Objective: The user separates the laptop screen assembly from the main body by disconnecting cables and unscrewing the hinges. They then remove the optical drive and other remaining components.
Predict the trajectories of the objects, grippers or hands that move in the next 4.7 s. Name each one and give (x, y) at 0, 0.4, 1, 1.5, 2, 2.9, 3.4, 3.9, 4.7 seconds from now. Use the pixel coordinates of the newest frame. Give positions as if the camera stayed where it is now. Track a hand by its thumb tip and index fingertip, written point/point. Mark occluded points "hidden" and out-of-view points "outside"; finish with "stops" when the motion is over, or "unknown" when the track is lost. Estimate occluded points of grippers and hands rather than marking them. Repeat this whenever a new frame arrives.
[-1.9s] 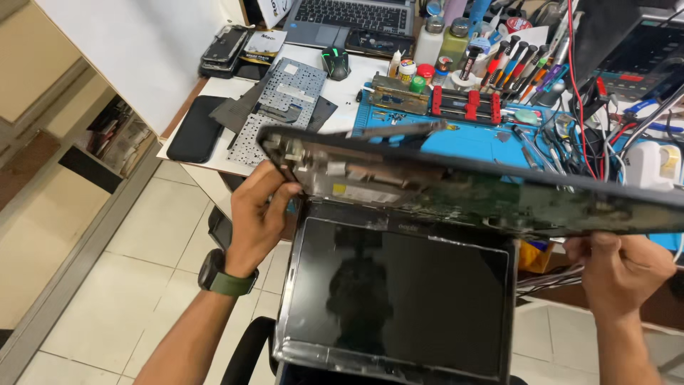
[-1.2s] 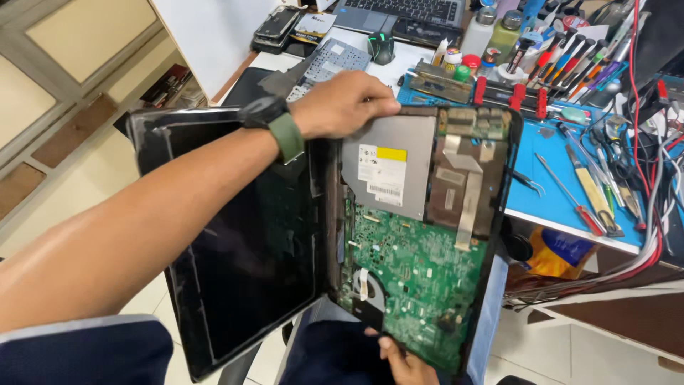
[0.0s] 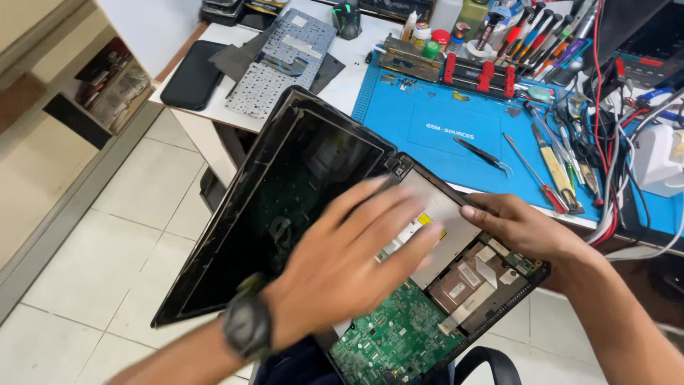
opened black laptop: (369, 251) (382, 238) (416, 239) (416, 261) (400, 289) (387, 300) (465, 369) outside (548, 343)
left hand: (397, 250)/(389, 217) (193, 296)/(201, 267) (265, 192)/(274, 216) (330, 191)/(357, 188) (357, 213)/(378, 209) (561, 210)/(510, 191) outside/(681, 262) (495, 207)/(495, 223) outside
right hand: (461, 218)/(456, 233) (505, 235)/(493, 222) (550, 282)/(528, 278) (528, 335)/(513, 345) (499, 342)/(474, 344) (427, 328)/(414, 333) outside/(647, 276) outside/(679, 235) outside

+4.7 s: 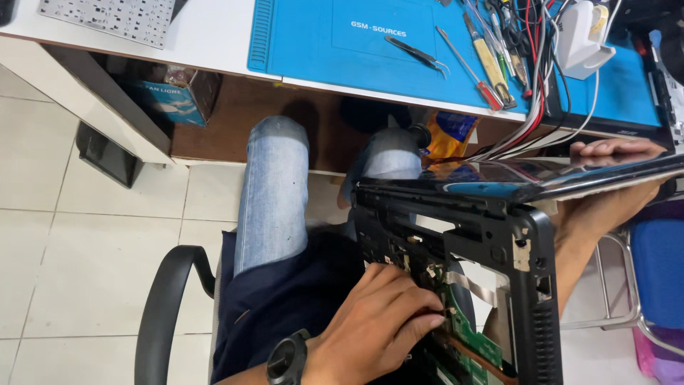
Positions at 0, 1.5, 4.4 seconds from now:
opened black laptop: (492, 241) (475, 233) (465, 244)
left hand: (443, 324)/(439, 315) (433, 310)/(432, 308) (302, 81)/(289, 38)
right hand: (610, 142)/(618, 158) (624, 159)/(606, 164) (609, 152)/(616, 155)

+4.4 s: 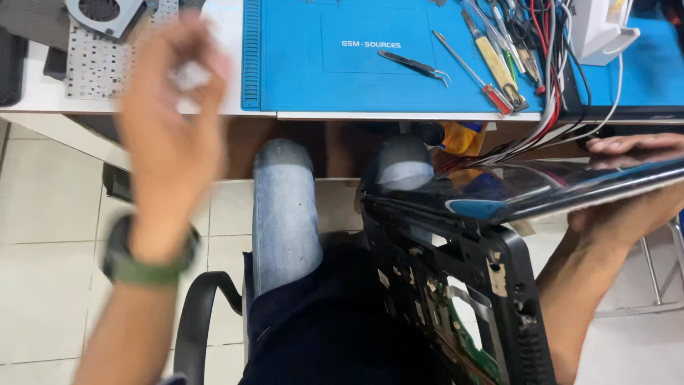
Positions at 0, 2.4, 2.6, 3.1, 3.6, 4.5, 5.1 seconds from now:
opened black laptop: (481, 257) (332, 75) (316, 64) (339, 117) (338, 119) (328, 115) (325, 134)
left hand: (278, 135)/(266, 90) (247, 213)/(264, 204) (243, 208)/(272, 206) (250, 212)/(270, 203) (249, 217)/(268, 206) (227, 201)/(270, 198) (224, 212)/(272, 215)
right hand: (635, 151)/(644, 154) (615, 188)/(616, 188) (504, 176)/(491, 182) (482, 190)/(471, 185) (485, 188)/(472, 183) (480, 184)/(475, 178) (482, 187)/(482, 180)

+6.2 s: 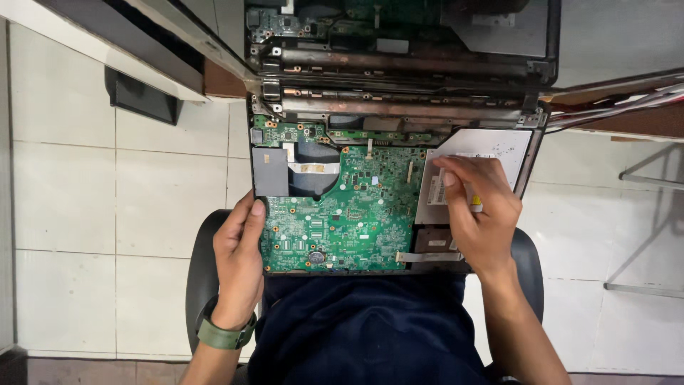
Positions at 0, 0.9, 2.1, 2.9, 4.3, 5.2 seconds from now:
opened black laptop: (390, 150) (380, 155) (399, 139) stops
red-handled screwdriver: hidden outside hidden (408, 152) (401, 155) outside
left hand: (260, 210)/(264, 188) (256, 207)/(251, 193) (333, 166)/(354, 162) (340, 159)/(361, 158) (347, 153)/(360, 153) (357, 166)/(358, 162)
right hand: (454, 175)/(443, 164) outside (634, 312)/(612, 329) (389, 162)/(393, 146) (375, 162)/(390, 150) unknown

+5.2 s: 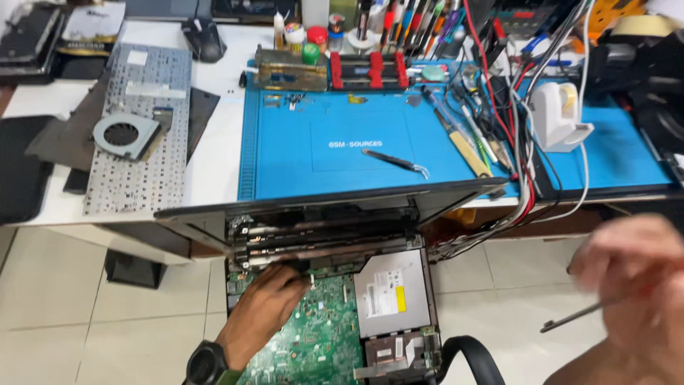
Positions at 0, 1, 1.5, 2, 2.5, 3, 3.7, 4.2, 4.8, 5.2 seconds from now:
red-handled screwdriver: (604, 303) (480, 109) (397, 145) (385, 226) (372, 316) (378, 326) (367, 311) (366, 307) stops
black curved tweezers: (395, 161) (395, 161) (381, 155) (369, 223) (354, 301) (349, 313) (341, 295) stops
right hand: (669, 268)/(578, 243) (465, 125)/(467, 123) (399, 168)/(408, 163) unknown

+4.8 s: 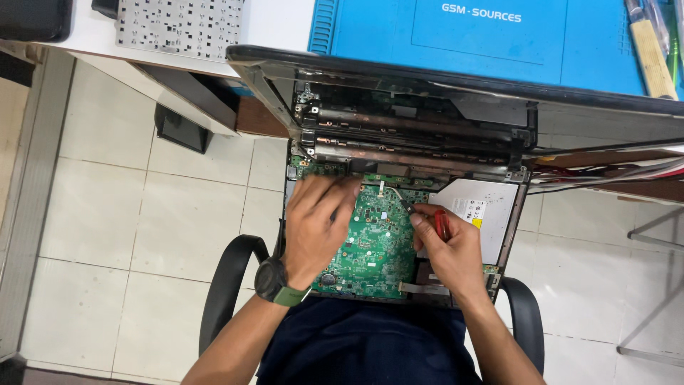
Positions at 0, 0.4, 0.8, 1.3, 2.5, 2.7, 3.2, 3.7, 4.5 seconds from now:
left hand: (356, 196)/(363, 192) (381, 242)/(385, 227) (373, 235)/(376, 221) (376, 223)/(381, 211) (381, 217)/(379, 193) (382, 218)/(381, 194) (393, 227)/(382, 195) (387, 218)/(382, 190) (372, 192)/(386, 197)

